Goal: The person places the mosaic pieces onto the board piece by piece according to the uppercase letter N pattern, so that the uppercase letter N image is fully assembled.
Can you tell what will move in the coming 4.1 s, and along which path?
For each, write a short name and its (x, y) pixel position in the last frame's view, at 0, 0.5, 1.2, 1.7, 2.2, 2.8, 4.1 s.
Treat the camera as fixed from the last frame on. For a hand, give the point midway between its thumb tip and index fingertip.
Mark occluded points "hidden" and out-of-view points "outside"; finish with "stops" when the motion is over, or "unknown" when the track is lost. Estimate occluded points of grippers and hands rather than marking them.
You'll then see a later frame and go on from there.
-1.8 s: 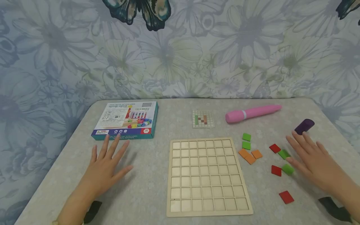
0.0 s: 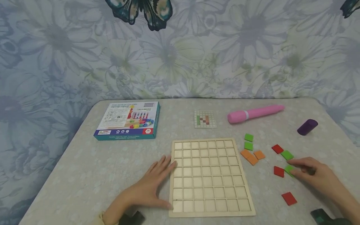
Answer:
green square tile: (290, 169) (290, 169) (290, 171) (288, 163) (229, 158) (191, 185) (188, 193)
right hand: (282, 167) (284, 168) (286, 171) (285, 163) (227, 161) (187, 187) (186, 195)

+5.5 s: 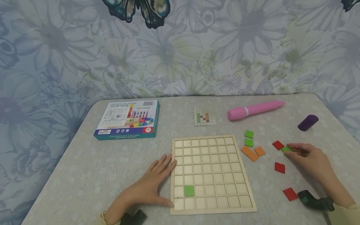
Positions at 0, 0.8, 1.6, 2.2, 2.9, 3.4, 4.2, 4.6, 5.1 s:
green square tile: (286, 150) (287, 149) (232, 148) (193, 174) (188, 181) stops
right hand: (281, 149) (279, 148) (225, 150) (186, 174) (182, 180) (207, 155) (245, 140) (243, 142) (245, 140)

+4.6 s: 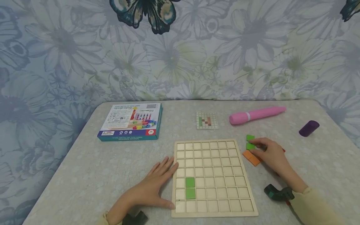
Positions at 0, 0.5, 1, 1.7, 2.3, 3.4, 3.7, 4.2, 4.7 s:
green square tile: (250, 146) (252, 143) (233, 140) (193, 164) (191, 171) stops
right hand: (245, 146) (247, 143) (228, 140) (188, 165) (185, 171) (242, 132) (245, 135) (244, 137) (240, 133)

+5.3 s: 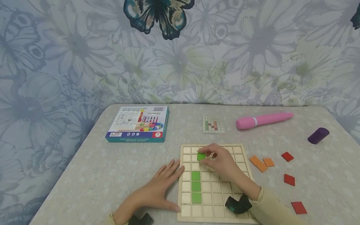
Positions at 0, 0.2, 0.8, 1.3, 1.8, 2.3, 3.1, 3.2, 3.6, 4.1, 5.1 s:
green square tile: (201, 156) (198, 163) (196, 166) stops
orange square tile: (268, 162) (268, 162) (268, 162) (268, 162) (268, 162) (269, 162) (267, 152) (261, 150) (228, 157) (224, 165) (223, 165)
right hand: (195, 157) (191, 163) (191, 164) (199, 155) (258, 149) (264, 159) (260, 151) (254, 150) (223, 157) (217, 164) (254, 152)

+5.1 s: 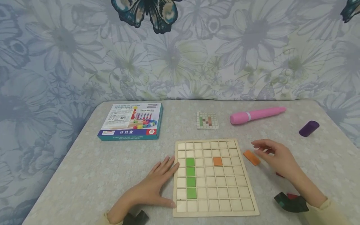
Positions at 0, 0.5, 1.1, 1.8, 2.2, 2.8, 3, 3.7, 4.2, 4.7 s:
orange square tile: (255, 161) (255, 161) (255, 160) (234, 161) (221, 170) stops
orange square tile: (249, 154) (249, 154) (249, 154) (249, 154) (249, 154) (249, 154) (249, 154) (248, 153) (246, 153) (236, 159)
right hand: (247, 147) (248, 157) (250, 157) (227, 159) (214, 168) (214, 170) (216, 166) (241, 152) (241, 153) (231, 158)

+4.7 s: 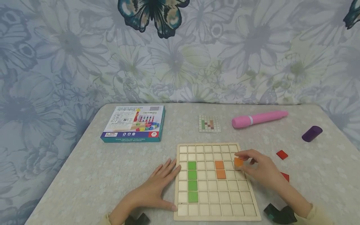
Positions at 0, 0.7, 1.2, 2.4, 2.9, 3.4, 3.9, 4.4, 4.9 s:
orange square tile: (238, 162) (223, 185) stops
red square tile: (296, 203) (296, 203) (296, 203) (297, 204) (279, 193) (241, 179) (226, 193) stops
right hand: (233, 161) (218, 186) (217, 186) (285, 205) (269, 193) (233, 181) (220, 195) stops

